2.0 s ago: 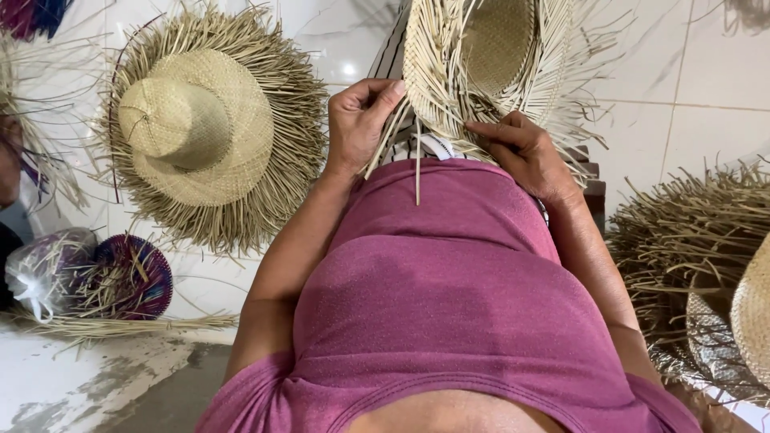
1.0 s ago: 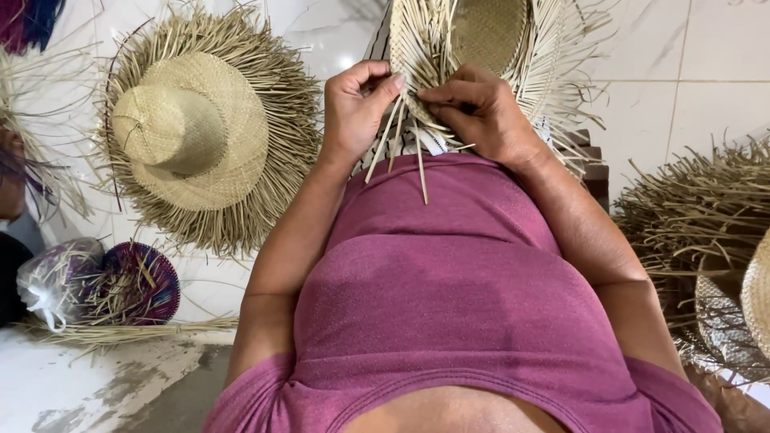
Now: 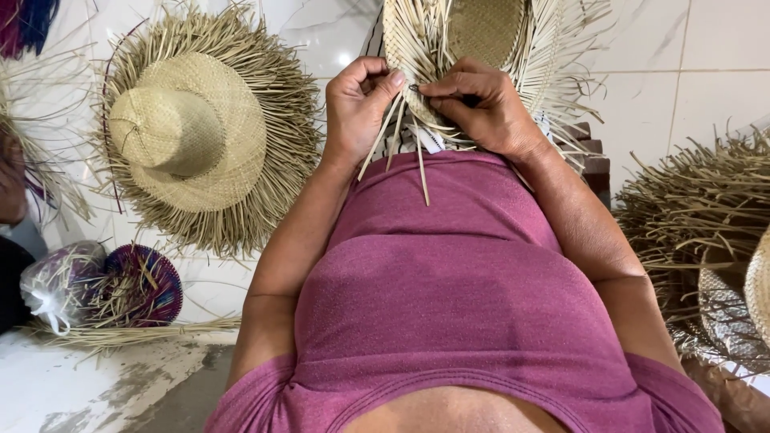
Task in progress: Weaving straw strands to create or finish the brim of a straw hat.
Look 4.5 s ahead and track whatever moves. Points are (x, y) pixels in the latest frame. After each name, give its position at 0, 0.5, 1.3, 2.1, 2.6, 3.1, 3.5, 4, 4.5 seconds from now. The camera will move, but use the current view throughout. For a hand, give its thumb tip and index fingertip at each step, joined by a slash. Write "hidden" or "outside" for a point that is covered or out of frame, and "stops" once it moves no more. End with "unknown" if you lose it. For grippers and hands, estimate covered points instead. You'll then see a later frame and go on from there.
left hand: (403, 82)/(398, 73) (402, 82)/(400, 77) (399, 88)/(405, 81) (401, 99)/(408, 94) (398, 107)/(401, 108) (379, 76)/(394, 67) (401, 90)/(409, 89) (393, 113)/(395, 112) (397, 90)/(399, 88)

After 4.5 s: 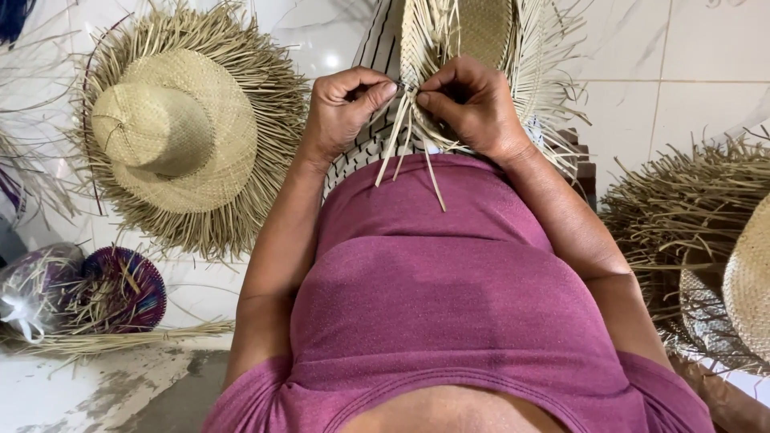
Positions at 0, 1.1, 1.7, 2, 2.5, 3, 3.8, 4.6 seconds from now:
left hand: (394, 92)/(395, 89) (358, 79)/(360, 101) (412, 103)/(413, 109) (411, 104)/(413, 108) (410, 119)/(410, 96) (411, 104)/(409, 100) (399, 106)/(407, 91) (400, 108)/(410, 90)
right hand: (422, 99)/(430, 97) (444, 119)/(418, 99) (510, 148)/(487, 125) (534, 153)/(520, 135) (458, 121)/(450, 110) (441, 126)/(430, 113) (433, 116)/(427, 107) (428, 109)/(428, 105)

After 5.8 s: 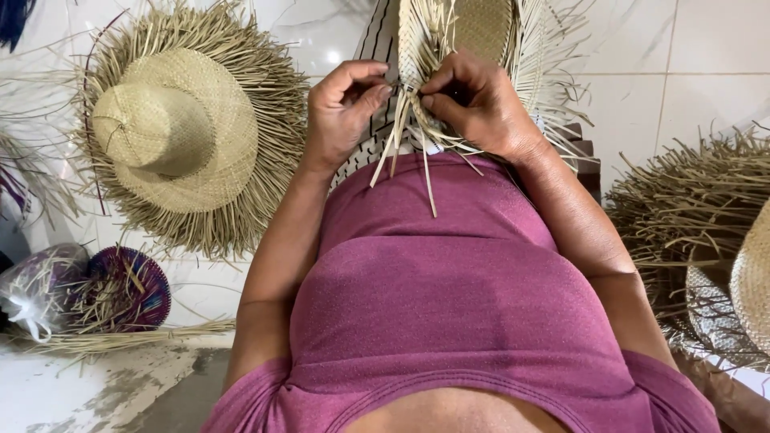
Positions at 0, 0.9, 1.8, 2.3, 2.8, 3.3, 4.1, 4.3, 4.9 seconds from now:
unfinished woven straw hat: (474, 51) (475, 51) (475, 53) (472, 55) (470, 60) (477, 65) (468, 69) (471, 68) (450, 65)
left hand: (389, 93)/(389, 74) (393, 91)/(395, 90) (398, 102)/(396, 97) (399, 105)/(391, 78) (409, 104)/(388, 70) (418, 121)/(406, 146) (395, 120)/(404, 122) (398, 117)/(404, 135) (335, 83)/(346, 75)
right hand: (426, 104)/(432, 98) (426, 106)/(432, 97) (426, 113)/(430, 103) (427, 118)/(429, 108) (433, 118)/(422, 107) (475, 139)/(444, 119) (589, 86)/(585, 93) (496, 103)/(501, 63) (447, 101)/(456, 99)

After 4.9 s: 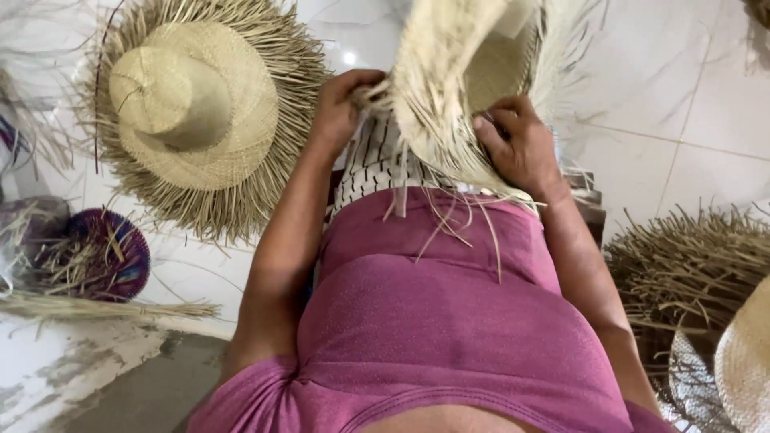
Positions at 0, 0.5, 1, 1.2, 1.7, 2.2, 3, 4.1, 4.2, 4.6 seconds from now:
unfinished woven straw hat: (484, 84) (511, 74) (526, 43) (522, 47) (529, 44) (530, 39) (528, 44) (524, 43) (533, 48) (546, 35)
left hand: (366, 80)/(378, 74) (393, 107)/(390, 85) (373, 120)/(375, 104) (363, 143)/(371, 137) (373, 126)/(381, 120) (372, 124)/(382, 111) (378, 63)/(381, 63) (427, 125)/(423, 120) (428, 126)/(429, 111) (417, 112)/(419, 105)
right hand: (477, 118)/(481, 118) (497, 111)/(501, 112) (523, 87)/(511, 106) (523, 85)/(510, 105) (525, 86)/(514, 104) (524, 87)/(514, 106) (521, 94)/(511, 112) (565, 124)/(571, 115) (591, 113)/(588, 89) (470, 131)/(456, 104)

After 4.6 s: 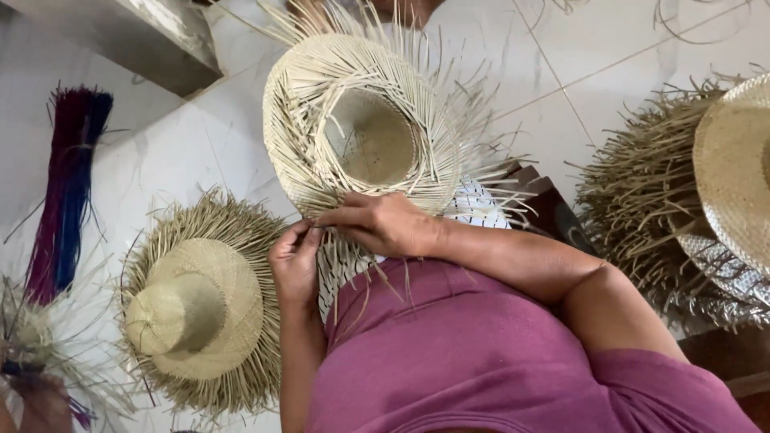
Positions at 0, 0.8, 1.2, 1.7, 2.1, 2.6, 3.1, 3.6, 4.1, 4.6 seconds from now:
unfinished woven straw hat: (363, 132) (373, 162) (353, 171) stops
left hand: (321, 227)/(321, 221) (266, 376)/(270, 387) (323, 223)/(301, 205) (325, 223)/(315, 208) (326, 223)/(315, 208) (328, 215)/(323, 207) (327, 215)/(323, 211) (328, 217)/(322, 212) (317, 223)/(311, 204) (325, 220)/(322, 204)
right hand: (342, 228)/(318, 219) (368, 193)/(348, 177) (365, 189)/(342, 175) (367, 219)/(351, 212) (365, 216)/(351, 210) (363, 218)/(350, 212) (365, 218)/(353, 212) (361, 218)/(350, 212) (355, 218)/(344, 211) (351, 219)/(344, 213)

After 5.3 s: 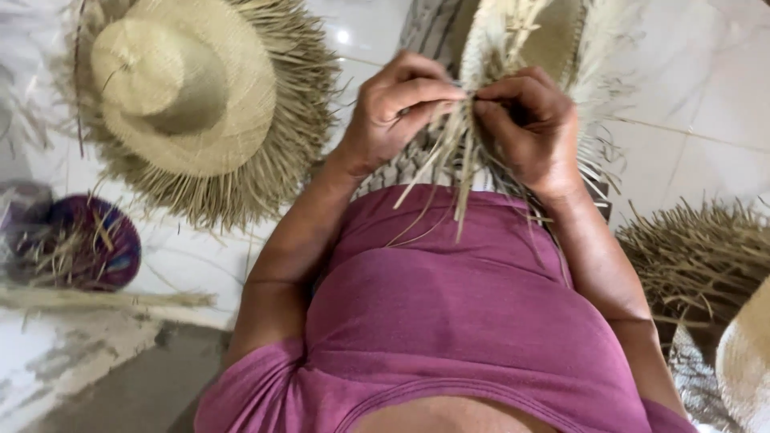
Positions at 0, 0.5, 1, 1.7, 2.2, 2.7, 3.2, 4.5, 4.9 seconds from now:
unfinished woven straw hat: (535, 66) (532, 67) (540, 77) (535, 77) (533, 75) (527, 75) (523, 78) (526, 78) (529, 74)
left hand: (451, 103)/(461, 93) (448, 97)/(441, 98) (450, 97)/(447, 92) (455, 103)/(451, 75) (459, 107)/(444, 125) (439, 91)/(447, 91) (434, 86)/(427, 62) (450, 95)/(453, 79) (454, 96)/(454, 88)
right hand: (479, 107)/(482, 101) (479, 106)/(483, 101) (477, 115)/(481, 106) (469, 118)/(470, 106) (467, 117)/(466, 104) (475, 127)/(461, 104) (492, 132)/(472, 104) (473, 123)/(467, 108) (476, 122)/(474, 109)

